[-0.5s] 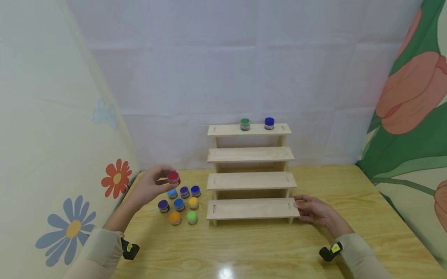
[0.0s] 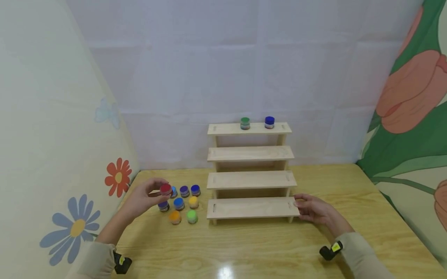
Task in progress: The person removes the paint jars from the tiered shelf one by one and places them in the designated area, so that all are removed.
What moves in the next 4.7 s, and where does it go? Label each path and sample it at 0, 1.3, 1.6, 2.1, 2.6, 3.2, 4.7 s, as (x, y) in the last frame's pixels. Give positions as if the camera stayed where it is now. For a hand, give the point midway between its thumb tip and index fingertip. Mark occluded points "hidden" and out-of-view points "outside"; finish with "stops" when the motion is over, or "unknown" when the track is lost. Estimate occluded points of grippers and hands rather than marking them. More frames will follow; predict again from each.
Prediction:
red-lidded paint jar: (166, 189) (158, 212) (158, 216) (159, 217) (158, 219) (158, 219) hidden
left hand: (156, 188) (149, 211) (149, 215) (149, 216) (146, 211) (166, 174) (222, 120)

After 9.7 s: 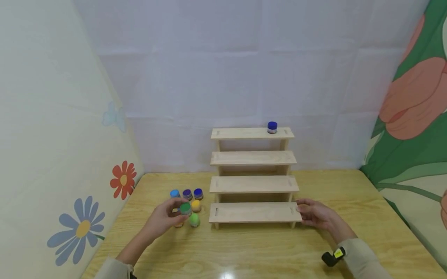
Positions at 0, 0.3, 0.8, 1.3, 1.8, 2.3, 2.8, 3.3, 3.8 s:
dark green-lidded paint jar: (185, 209) (187, 218) (187, 229) (189, 234) stops
left hand: (175, 206) (177, 214) (178, 226) (179, 232) (179, 235) (181, 210) (204, 183) (223, 159) (239, 138)

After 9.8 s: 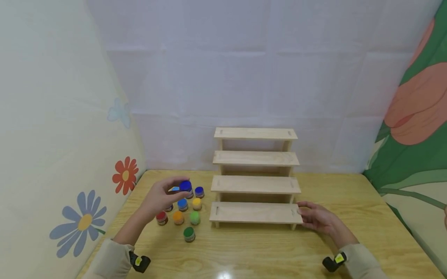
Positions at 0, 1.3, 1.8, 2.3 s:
dark blue-lidded paint jar: (186, 187) (172, 221) (170, 228) (171, 234)
left hand: (177, 185) (163, 216) (162, 222) (163, 232)

